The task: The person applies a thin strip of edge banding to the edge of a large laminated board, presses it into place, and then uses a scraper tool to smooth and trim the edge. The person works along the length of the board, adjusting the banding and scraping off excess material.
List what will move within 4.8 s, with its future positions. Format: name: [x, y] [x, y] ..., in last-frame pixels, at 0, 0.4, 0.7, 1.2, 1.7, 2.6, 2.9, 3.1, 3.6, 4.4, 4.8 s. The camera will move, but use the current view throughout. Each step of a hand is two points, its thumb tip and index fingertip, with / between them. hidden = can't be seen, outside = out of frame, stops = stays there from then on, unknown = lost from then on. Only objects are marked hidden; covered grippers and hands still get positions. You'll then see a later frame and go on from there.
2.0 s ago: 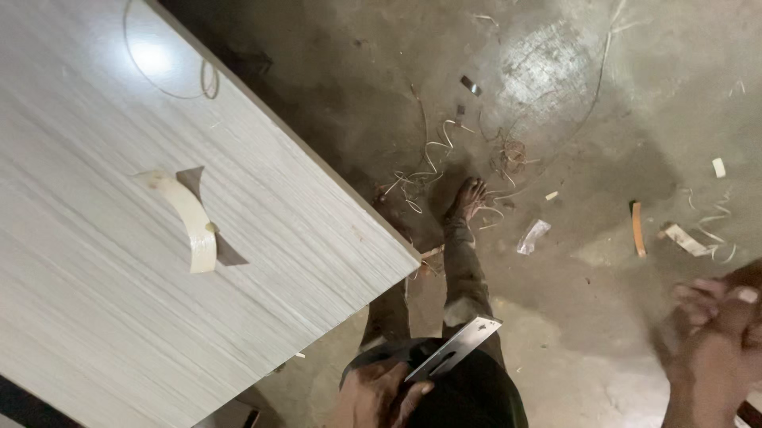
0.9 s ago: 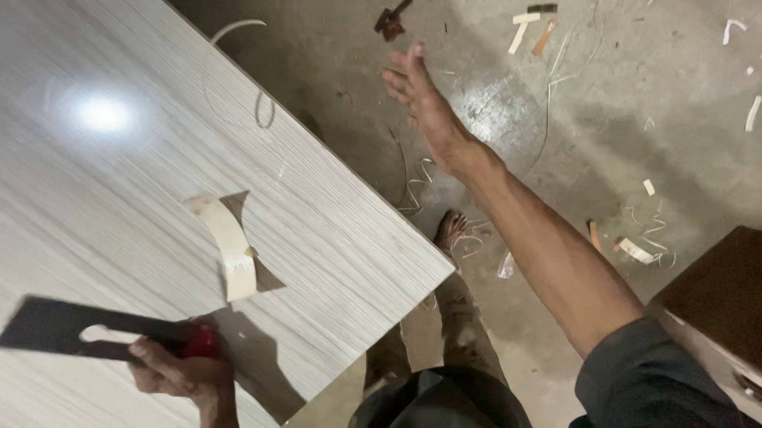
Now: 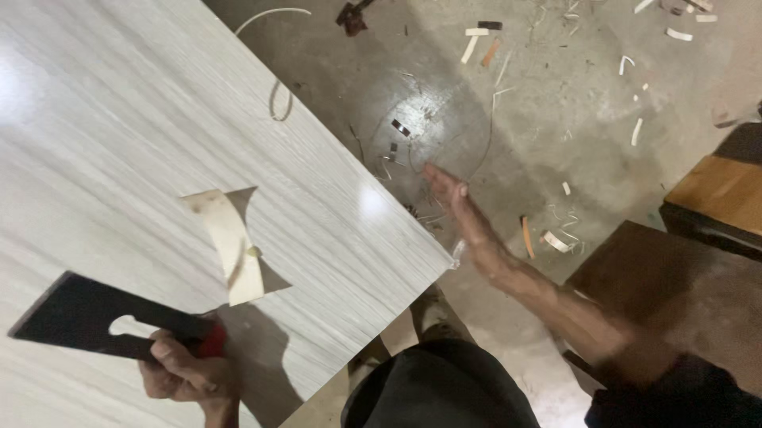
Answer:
slotted metal scraper blade with red end: [119, 323] [132, 323] [136, 315] [149, 312] [207, 310] [333, 310] [312, 277] stops
short curved cream edge banding strip: [232, 245] [232, 245] [237, 237] [417, 267] [508, 282] [496, 262] [494, 273] [493, 271] [515, 215] [308, 33] [393, 117]
left hand: [158, 342]/[199, 339] [146, 360]/[169, 333] [144, 359]/[171, 329] [148, 355]/[171, 326] [249, 338]/[261, 333] [404, 224]/[394, 201] [411, 193]/[395, 197] [401, 201]/[384, 205] [483, 86]/[460, 68] [183, 194]/[154, 188] [180, 183]/[150, 174]
right hand: [455, 187]/[437, 163] [206, 294]/[220, 222] [212, 216]/[186, 191] [598, 204]/[609, 193] [543, 300]/[546, 292] [535, 279]/[539, 274] [534, 287]/[534, 285] [534, 290]/[533, 284] [555, 253]/[539, 240] [330, 84]/[323, 57] [450, 134]/[427, 113]

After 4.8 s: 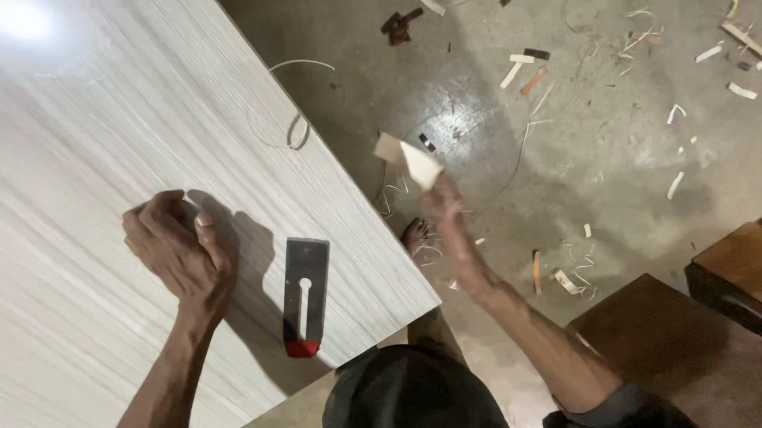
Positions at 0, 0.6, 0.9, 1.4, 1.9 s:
short curved cream edge banding strip: [410, 158] [569, 380] outside outside outside
left hand: [195, 202]/[172, 186] [330, 315]/[274, 267] outside [747, 336]/[761, 309] outside
right hand: [454, 199]/[442, 162] outside/[633, 371] outside outside outside

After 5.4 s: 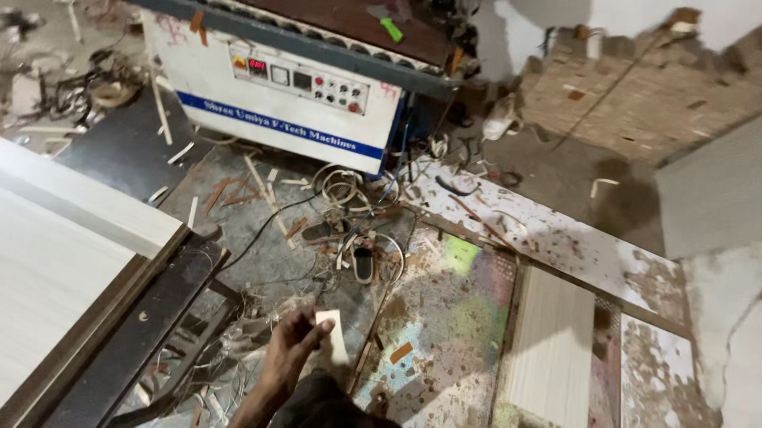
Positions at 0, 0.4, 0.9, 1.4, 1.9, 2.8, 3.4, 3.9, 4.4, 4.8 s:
short curved cream edge banding strip: [332, 336] [324, 159] outside outside outside outside outside [325, 41] [300, 343] outside
left hand: [325, 327]/[321, 325] [308, 136]/[308, 135] outside outside outside outside outside [318, 40]/[313, 35] [302, 352]/[296, 358] outside

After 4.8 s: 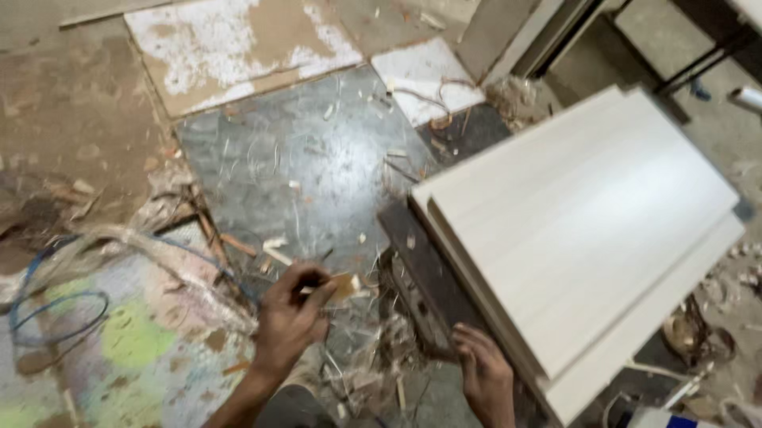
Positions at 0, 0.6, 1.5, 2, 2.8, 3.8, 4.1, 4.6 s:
short curved cream edge banding strip: [345, 288] [336, 36] outside outside outside outside outside outside
left hand: [330, 285]/[330, 276] [327, 39]/[320, 32] outside outside outside outside outside outside
right hand: [459, 334]/[451, 323] [482, 137]/[494, 136] outside outside outside outside outside outside

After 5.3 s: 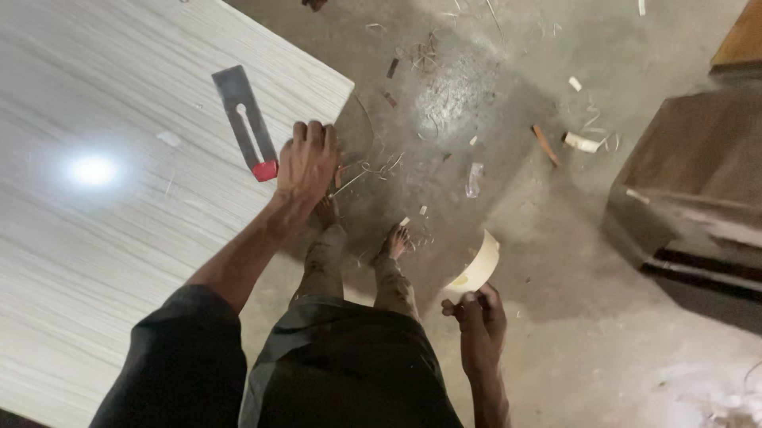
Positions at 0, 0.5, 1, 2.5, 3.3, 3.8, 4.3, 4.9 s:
short curved cream edge banding strip: [479, 267] [467, 262] [413, 115] [368, 60] [350, 61] [345, 60] [343, 60] [339, 79]
left hand: [327, 144]/[320, 130] [338, 161]/[331, 159] [347, 175]/[324, 137] [363, 173]/[340, 168] [354, 170]/[341, 177] [349, 174]/[346, 176] [349, 178]/[346, 182] [343, 182]/[326, 184]
right hand: [468, 292]/[465, 276] [453, 277]/[454, 270] [389, 141]/[393, 136] [359, 97]/[362, 95] [348, 95]/[349, 92] [341, 104]/[343, 105] [340, 99]/[341, 98] [339, 118]/[342, 117]

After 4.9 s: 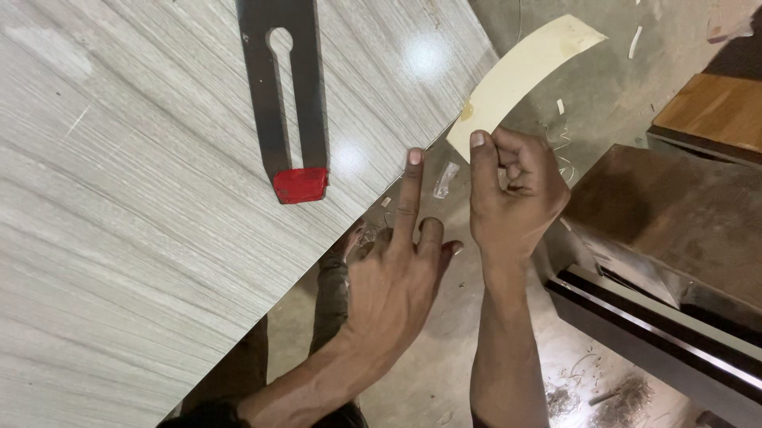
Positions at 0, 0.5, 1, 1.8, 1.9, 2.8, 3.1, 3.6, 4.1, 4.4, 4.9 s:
short curved cream edge banding strip: [519, 71] [500, 92] [493, 110] [462, 128] [462, 127] [435, 147] [420, 182] [447, 304] [492, 239] [506, 198] [528, 82]
left hand: [450, 248]/[418, 244] [420, 240]/[418, 230] [420, 260]/[396, 261] [396, 265]/[376, 252] [393, 262]/[378, 236] [382, 298]/[356, 295] [360, 318]/[346, 310] [395, 344]/[407, 304] [446, 305]/[465, 233] [464, 216]/[480, 160] [487, 61]/[477, 45]
right hand: [480, 138]/[488, 139] [448, 170]/[453, 163] [452, 172]/[457, 168] [425, 192]/[429, 185] [420, 197]/[426, 189] [393, 214]/[394, 205] [382, 240]/[381, 232] [486, 326]/[467, 306] [511, 260]/[501, 253] [527, 218]/[510, 212] [530, 139]/[539, 124]

